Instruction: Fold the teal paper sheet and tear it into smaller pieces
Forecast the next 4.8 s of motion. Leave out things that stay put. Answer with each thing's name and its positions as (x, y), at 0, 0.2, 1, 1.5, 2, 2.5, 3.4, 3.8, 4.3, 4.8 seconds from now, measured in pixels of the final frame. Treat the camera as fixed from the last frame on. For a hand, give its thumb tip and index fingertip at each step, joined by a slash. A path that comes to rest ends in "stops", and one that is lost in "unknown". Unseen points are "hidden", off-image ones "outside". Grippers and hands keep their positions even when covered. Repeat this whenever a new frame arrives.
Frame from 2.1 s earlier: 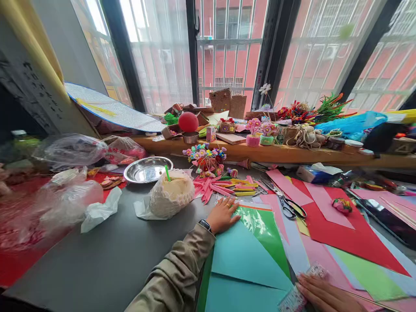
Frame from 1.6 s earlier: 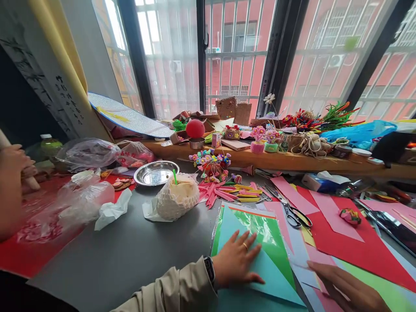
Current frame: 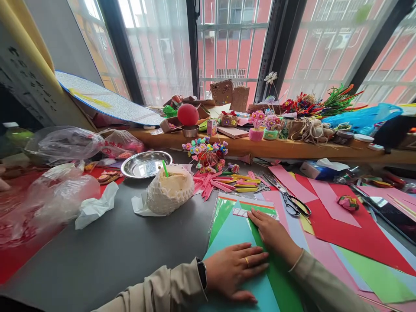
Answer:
teal paper sheet: (237, 270) (238, 269) (237, 264) (233, 271) (225, 280) (229, 266) (228, 274) stops
pink patterned ruler: (255, 214) (254, 209) (253, 205) (253, 211) (256, 218) (253, 210) (273, 257) (282, 283) (292, 311) (301, 308)
left hand: (260, 303)/(272, 268) (261, 304)/(273, 268) (245, 252)/(248, 222) (242, 253)/(241, 222) (245, 239)/(245, 215) (241, 217)/(242, 202) (242, 220)/(242, 203) (242, 220)/(242, 202) (243, 220)/(243, 201) (251, 287)/(257, 243)
right hand: (264, 226)/(247, 213) (260, 219)/(246, 208) (258, 217)/(245, 204) (261, 222)/(246, 209) (266, 228)/(248, 216) (260, 219)/(246, 209) (288, 276)/(265, 259) (293, 310)/(274, 286) outside outside/(302, 293)

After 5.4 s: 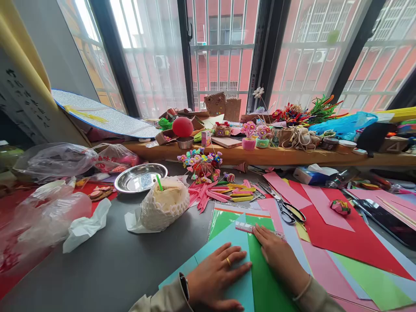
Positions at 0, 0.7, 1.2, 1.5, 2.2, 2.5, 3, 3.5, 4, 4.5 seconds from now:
teal paper sheet: (220, 276) (219, 291) (223, 288) (229, 287) (235, 284) (234, 281) (233, 273) (236, 283) (241, 277) (245, 268)
pink patterned ruler: (258, 231) (255, 221) (255, 228) (252, 226) (258, 215) (272, 224) (275, 225) stops
left hand: outside/(254, 267) (237, 281)/(237, 242) (227, 238)/(226, 228) (236, 247)/(237, 232) (234, 246)/(234, 223) (233, 245)/(236, 225) (236, 228)/(234, 213) (245, 226)/(240, 229) (245, 231)/(239, 233) (235, 221)/(231, 224)
right hand: (268, 246)/(251, 230) (264, 230)/(252, 218) (262, 241)/(248, 224) (259, 231)/(248, 225) (264, 225)/(257, 219) (246, 223)/(244, 215) (240, 216)/(239, 213) (245, 213)/(246, 214) (249, 207)/(248, 211) (251, 216)/(251, 219)

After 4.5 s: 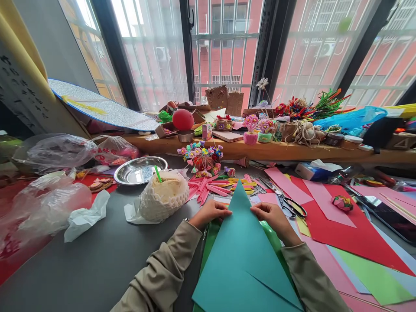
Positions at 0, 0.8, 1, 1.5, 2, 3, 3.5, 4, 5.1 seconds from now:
teal paper sheet: (244, 260) (244, 242) (249, 241) (249, 238) (249, 238) (250, 240) (250, 240) (249, 241) (239, 255)
left hand: (234, 214)/(230, 217) (228, 208)/(223, 213) (227, 210)/(223, 212) (229, 213)/(224, 215) (228, 213)/(225, 215) (230, 213)/(226, 216) (228, 213)/(225, 214) (228, 211)/(226, 213) (229, 220)/(223, 224)
right hand: (251, 209)/(251, 213) (255, 211)/(257, 214) (258, 210)/(260, 214) (255, 212)/(253, 215) (254, 212)/(253, 215) (252, 215)/(253, 220) (264, 229)/(272, 236) (273, 239)/(282, 247) (245, 265)/(234, 237)

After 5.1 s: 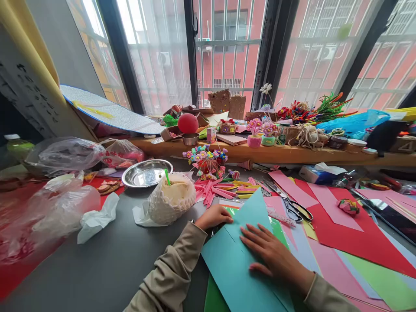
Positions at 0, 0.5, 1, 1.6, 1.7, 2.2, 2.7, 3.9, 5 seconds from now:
teal paper sheet: (247, 256) (246, 258) (248, 253) (249, 256) (249, 255) (251, 255) (243, 251) (241, 258) (239, 254)
pink patterned ruler: (279, 217) (279, 217) hidden hidden hidden hidden (276, 214) (259, 221) (276, 244)
left hand: (236, 222)/(230, 225) (233, 229)/(233, 222) (234, 224)/(232, 220) (235, 224)/(233, 220) (235, 224)/(233, 220) (236, 225)/(234, 221) (227, 216)/(226, 216) (225, 218)/(221, 216) (224, 212)/(222, 212)
right hand: (253, 266)/(241, 238) (249, 263)/(241, 232) (262, 216)/(260, 219) (261, 215)/(259, 215) (261, 215)/(259, 215) (261, 216)/(260, 216) (274, 213)/(273, 208) (263, 222)/(260, 224) (285, 250)/(277, 247)

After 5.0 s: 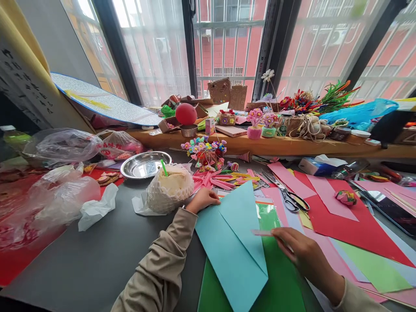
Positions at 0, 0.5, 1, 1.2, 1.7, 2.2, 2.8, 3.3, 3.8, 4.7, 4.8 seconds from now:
teal paper sheet: (235, 243) (236, 240) (234, 241) (233, 241) (235, 242) (235, 242) (234, 243) (234, 242) (233, 242) (243, 208) (243, 209)
pink patterned ruler: (271, 233) (259, 225) (274, 248) (278, 260) (285, 267) (251, 222) (268, 244) (281, 268) (283, 272) hidden hidden
left hand: (222, 204)/(220, 203) (222, 201)/(220, 201) (223, 201)/(220, 201) (223, 202)/(220, 201) (224, 202)/(220, 201) (222, 202)/(220, 201) (223, 202)/(220, 202) (223, 203)/(220, 202) (224, 203)/(220, 202) (224, 188)/(221, 188) (224, 188)/(221, 188)
right hand: (279, 238)/(272, 236) (263, 224)/(257, 224) (280, 257)/(265, 250) (286, 274)/(268, 265) (293, 277)/(278, 271) (256, 221)/(252, 225) (271, 249)/(261, 246) (290, 282)/(273, 275) (294, 289)/(273, 280) (267, 198)/(264, 205) (261, 198)/(261, 205)

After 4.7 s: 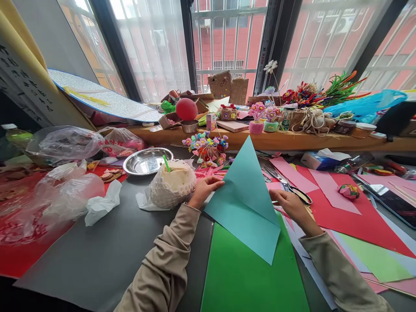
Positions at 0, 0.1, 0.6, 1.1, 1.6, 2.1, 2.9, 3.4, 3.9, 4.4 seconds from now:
teal paper sheet: (246, 204) (246, 204) (251, 207) (248, 203) (250, 202) (248, 205) (253, 218) stops
left hand: (226, 184)/(224, 184) (226, 184)/(223, 184) (228, 184)/(226, 187) (228, 186)/(226, 189) (228, 186)/(227, 189) (227, 186)/(226, 188) (232, 192)/(229, 194) stops
right hand: (270, 193)/(266, 200) (264, 193)/(263, 200) (268, 197)/(268, 203) (270, 199)/(268, 203) (270, 198)/(271, 203) (272, 198)/(270, 205) (263, 202)/(271, 210) stops

